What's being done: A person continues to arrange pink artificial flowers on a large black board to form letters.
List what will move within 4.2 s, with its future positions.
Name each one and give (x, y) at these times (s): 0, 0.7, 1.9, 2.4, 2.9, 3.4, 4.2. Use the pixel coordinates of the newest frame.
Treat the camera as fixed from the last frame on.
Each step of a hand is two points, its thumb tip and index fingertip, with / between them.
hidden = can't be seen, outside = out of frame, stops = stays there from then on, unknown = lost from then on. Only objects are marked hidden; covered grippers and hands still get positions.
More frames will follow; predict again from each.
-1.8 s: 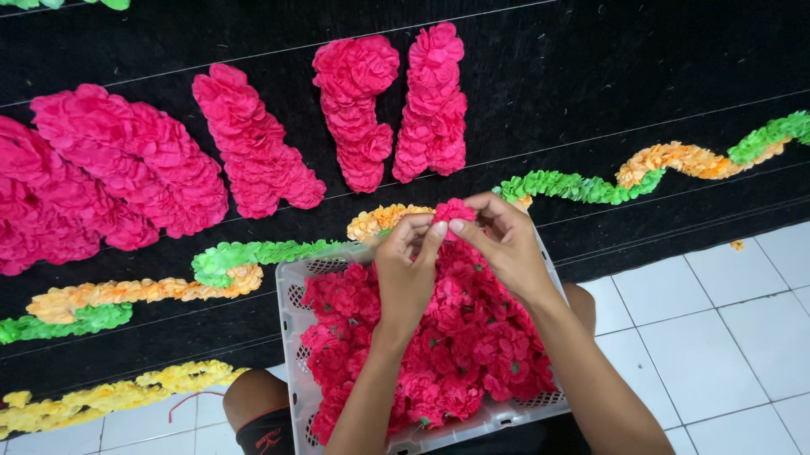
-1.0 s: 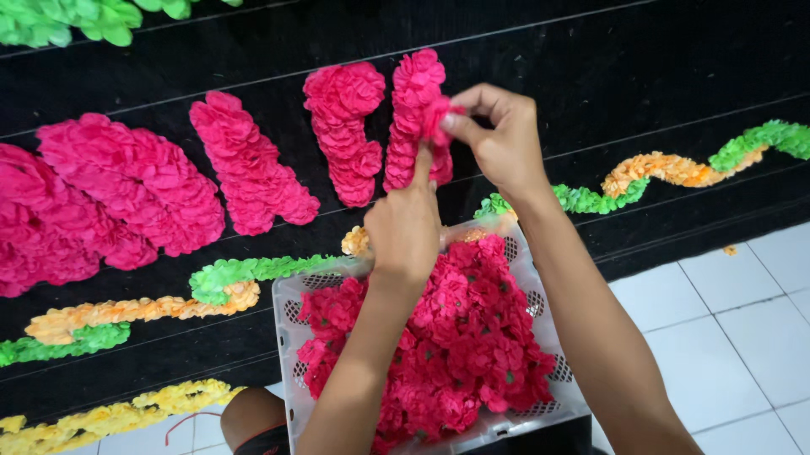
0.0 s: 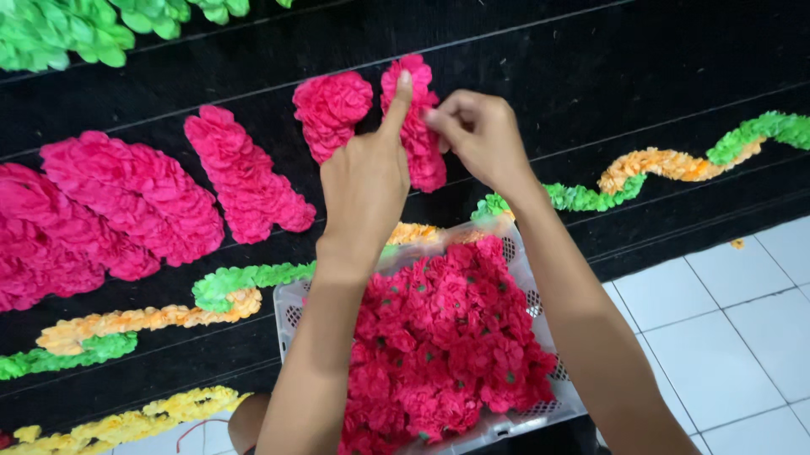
translucent plastic basket of pink flowers: (427, 344) (427, 344) (427, 344) (427, 344) (427, 344) (429, 347) (449, 330)
left hand: (391, 153)/(407, 83) (377, 154)/(410, 89) (381, 152)/(414, 87) (383, 144)/(409, 83) (375, 155)/(410, 88) (297, 338)/(297, 316) (273, 425)/(244, 410)
right hand: (425, 120)/(434, 138) (459, 119)/(448, 110) (442, 152)/(431, 108) (423, 153)/(427, 100) (454, 158)/(449, 117) (568, 236)/(555, 224) (542, 331)/(537, 324)

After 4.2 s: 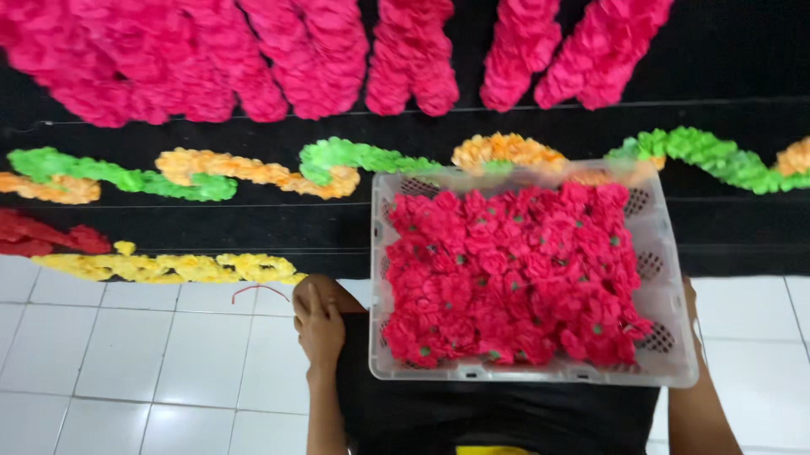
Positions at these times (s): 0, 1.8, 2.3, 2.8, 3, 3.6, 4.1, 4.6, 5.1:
translucent plastic basket of pink flowers: (525, 273) hidden hidden (563, 282) (598, 279) (614, 266) stops
pink artificial flower: hidden (692, 193) (700, 165) (708, 178) (688, 128) (650, 94) (653, 91) (659, 93) (659, 93)
right hand: (634, 302)/(627, 295) (693, 204)/(672, 199) (705, 190)/(685, 173) (701, 184)/(704, 171) (684, 140)/(684, 133) (647, 100)/(655, 101) (657, 96)/(672, 100) (606, 199)/(591, 187) (587, 209)/(587, 205)

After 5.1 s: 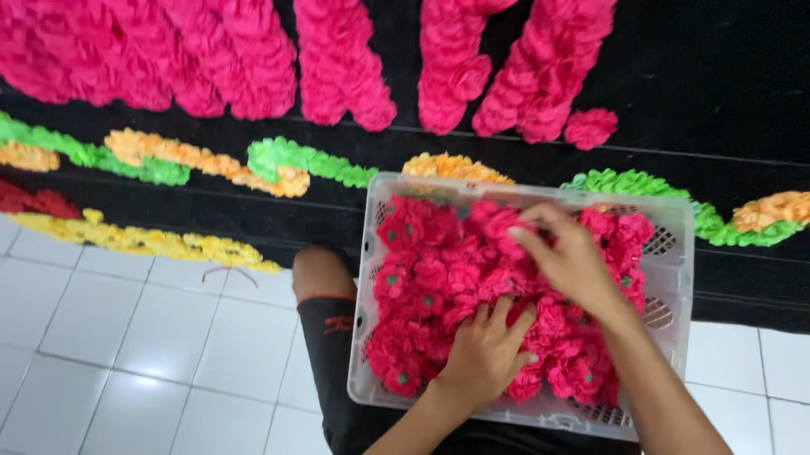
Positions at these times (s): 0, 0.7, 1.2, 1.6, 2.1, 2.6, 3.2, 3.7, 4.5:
pink artificial flower: hidden (577, 282) (543, 300) (550, 273) (559, 238) (588, 134) (598, 114) (598, 114) hidden
pink artificial flower: hidden hidden hidden hidden hidden (510, 226) (539, 196) (561, 197) (610, 114)
left hand: (535, 358)/(529, 316) (401, 335)/(430, 308) (411, 350)/(410, 324) (407, 307)/(412, 282) (446, 251)/(451, 225) (484, 224)/(490, 201) (509, 193)/(520, 174) (536, 205)/(524, 174) (558, 205)/(584, 146)
right hand: (514, 238)/(515, 234) (580, 291)/(584, 275) (541, 315)/(541, 295) (449, 329)/(441, 317) (552, 252)/(556, 240) (592, 143)/(603, 134) (567, 179)/(571, 165) (563, 205)/(567, 201) (604, 140)/(610, 135)

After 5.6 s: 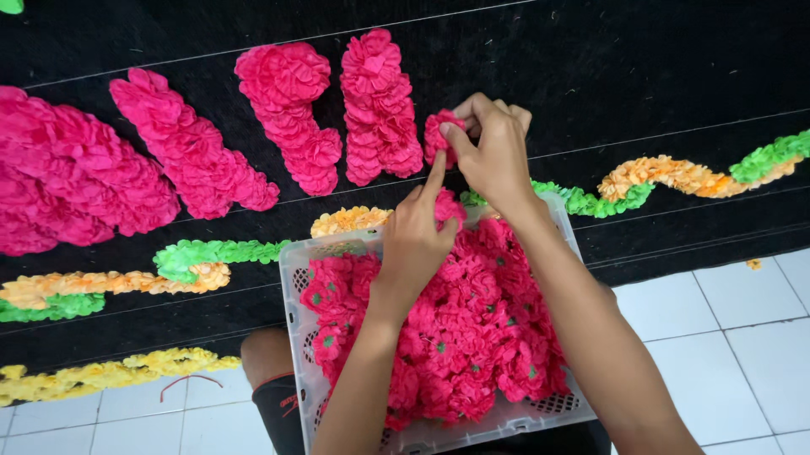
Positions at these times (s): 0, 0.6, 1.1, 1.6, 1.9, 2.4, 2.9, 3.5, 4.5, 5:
pink artificial flower: hidden (451, 206) (455, 137) (445, 124) (450, 123) (450, 123) (450, 123) hidden hidden hidden
pink artificial flower: hidden hidden (416, 202) (432, 195) (455, 173) (470, 163) (469, 164) (446, 110) (450, 114) hidden
pink artificial flower: hidden hidden hidden hidden (410, 221) (416, 222) hidden hidden (465, 151) (452, 105)
pink artificial flower: hidden hidden hidden hidden hidden hidden hidden hidden (449, 212) (430, 218)
left hand: (455, 228)/(447, 160) (439, 208)/(430, 192) (419, 213)/(418, 196) (434, 216)/(423, 199) (416, 212)/(416, 198) (427, 230)/(427, 207) (440, 214)/(450, 148) (435, 216)/(441, 150) (455, 218)/(444, 165) (427, 231)/(411, 184)
right hand: (442, 134)/(453, 126) (447, 216)/(450, 205) (450, 150)/(455, 143) (448, 140)/(472, 148) (460, 190)/(463, 168) (472, 177)/(477, 156) (472, 172)/(469, 158) (448, 126)/(457, 117) (468, 157)/(469, 144) (451, 117)/(457, 107)

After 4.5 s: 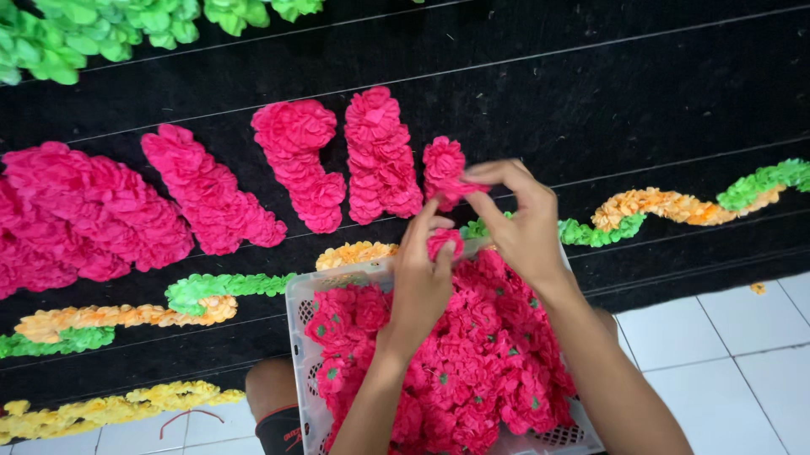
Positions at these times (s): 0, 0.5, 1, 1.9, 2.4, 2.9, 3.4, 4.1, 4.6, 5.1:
pink artificial flower: (457, 190) (445, 147) (447, 143) hidden hidden hidden hidden hidden hidden hidden
pink artificial flower: (444, 244) (424, 248) (444, 207) (442, 134) (449, 137) hidden hidden hidden hidden hidden
pink artificial flower: hidden hidden hidden hidden hidden hidden hidden (473, 383) (460, 371) (525, 336)
left hand: (451, 249)/(439, 200) (424, 262)/(408, 217) (431, 224)/(425, 186) (460, 217)/(448, 176) (446, 304)/(446, 275) (446, 367)/(446, 352) (435, 387)/(438, 356) (425, 380)/(422, 359) (419, 358)/(423, 347) (426, 366)/(421, 348)
right hand: (461, 194)/(461, 182) (445, 156)/(450, 147) (446, 227)/(452, 214) (447, 148)/(452, 137) (452, 140)/(463, 137) (453, 143)/(471, 154) (534, 332)/(532, 313) (481, 400)/(485, 388) (467, 377)/(460, 352) (528, 355)/(528, 331)

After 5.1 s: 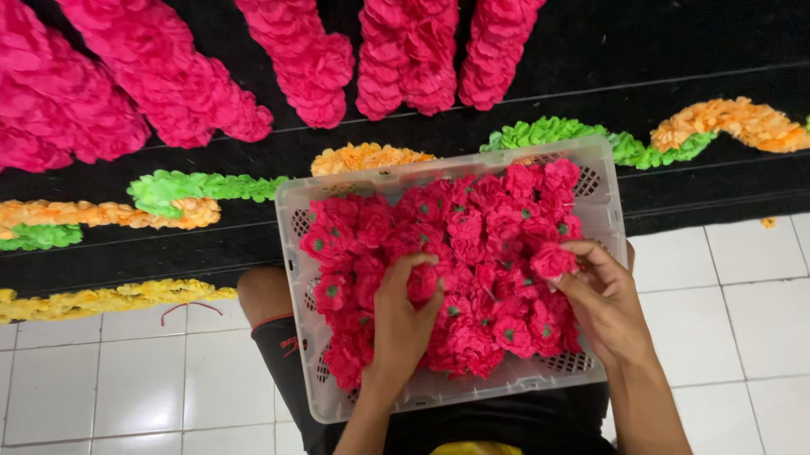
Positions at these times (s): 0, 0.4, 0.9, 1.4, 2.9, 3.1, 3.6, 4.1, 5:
pink artificial flower: (553, 262) (552, 241) (550, 147) outside hidden hidden hidden hidden hidden
pink artificial flower: hidden hidden (487, 158) (487, 117) outside outside outside outside outside
pink artificial flower: hidden hidden hidden hidden (452, 112) (456, 119) (429, 134) (497, 163) (499, 73)
pink artificial flower: hidden hidden hidden hidden (440, 164) (443, 169) hidden hidden (449, 184)
left hand: (440, 287)/(436, 268) (491, 321)/(500, 299) (484, 197)/(487, 137) (492, 127)/(496, 34) (463, 130)/(450, 90) (462, 132)/(455, 90) (441, 156)/(424, 120) (455, 185)/(461, 176) (453, 190)/(433, 164)
right hand: (554, 282)/(557, 257) (556, 271)/(558, 251) (548, 172)/(541, 154) outside outside outside outside/(560, 12) (503, 175)/(511, 188) (501, 93)/(510, 82)

